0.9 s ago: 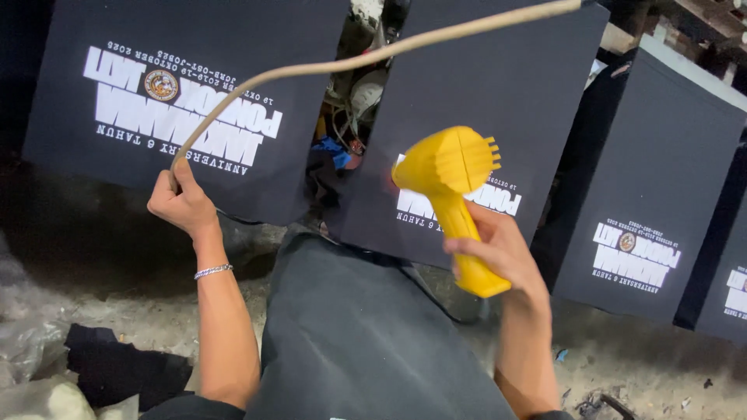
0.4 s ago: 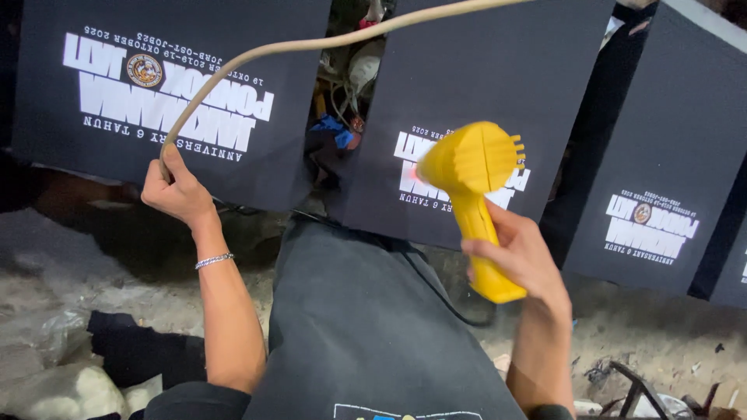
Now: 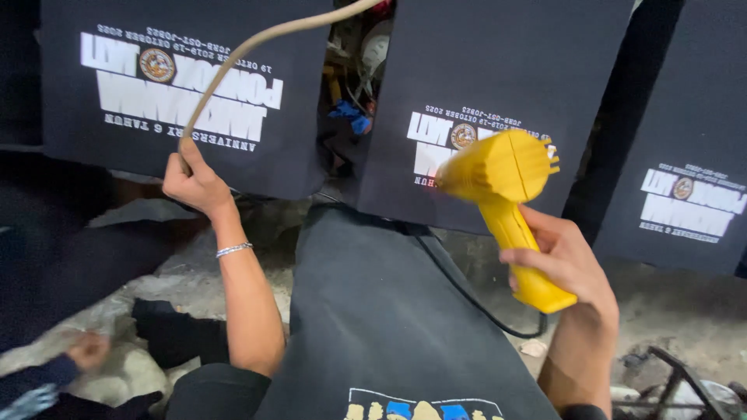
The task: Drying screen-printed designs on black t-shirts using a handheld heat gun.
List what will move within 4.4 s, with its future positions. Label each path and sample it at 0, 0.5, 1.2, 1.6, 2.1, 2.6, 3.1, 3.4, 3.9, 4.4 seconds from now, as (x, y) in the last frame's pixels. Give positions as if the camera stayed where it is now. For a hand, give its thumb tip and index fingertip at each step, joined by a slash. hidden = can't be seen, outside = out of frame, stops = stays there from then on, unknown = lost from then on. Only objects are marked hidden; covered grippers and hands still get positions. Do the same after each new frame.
yellow heat gun: (502, 192) (522, 173) (535, 187) (549, 201) (554, 182) (565, 207) (503, 211) (556, 214) (603, 227) (598, 193)
beige power cord: (266, 35) (315, 49) (311, 48) (317, 46) (332, 50) (329, 45) (339, 46) (329, 40) (332, 45) (348, 38)
left hand: (183, 142)/(202, 176) (212, 146)/(219, 180) (216, 145)/(225, 177) (219, 145)/(227, 176) (220, 147)/(230, 178) (221, 145)/(231, 178) (219, 143)/(232, 180) (220, 141)/(232, 182) (220, 141)/(233, 180) (218, 143)/(234, 176)
right hand: (494, 256)/(490, 224) (505, 242)/(506, 220) (515, 243)/(515, 224) (535, 257)/(529, 229) (534, 243)/(534, 229) (555, 255)/(550, 230) (500, 270)/(499, 223) (542, 266)/(544, 230) (575, 269)/(578, 251) (574, 243)/(580, 206)

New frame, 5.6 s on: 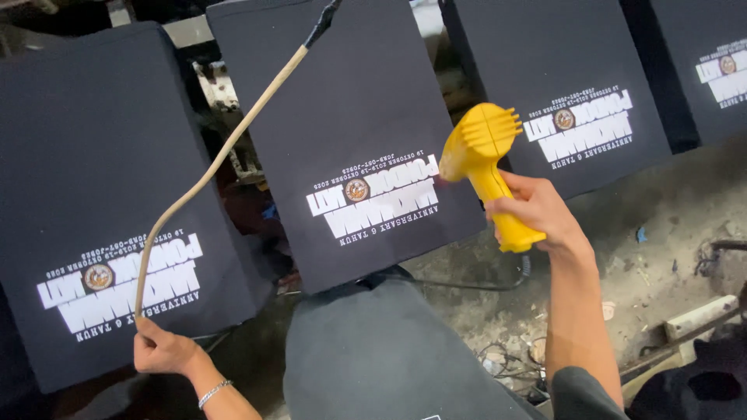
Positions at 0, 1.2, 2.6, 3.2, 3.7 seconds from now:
yellow heat gun: (483, 161) (458, 139) (376, 159) (234, 219) hidden
beige power cord: (212, 171) (225, 176) (188, 189) (7, 242) outside
left hand: (135, 319)/(165, 334) (145, 316)/(176, 340) (92, 355)/(113, 389) outside outside
right hand: (483, 202)/(478, 196) (454, 184)/(453, 161) (406, 194)/(370, 179) (264, 269)/(264, 256) unknown

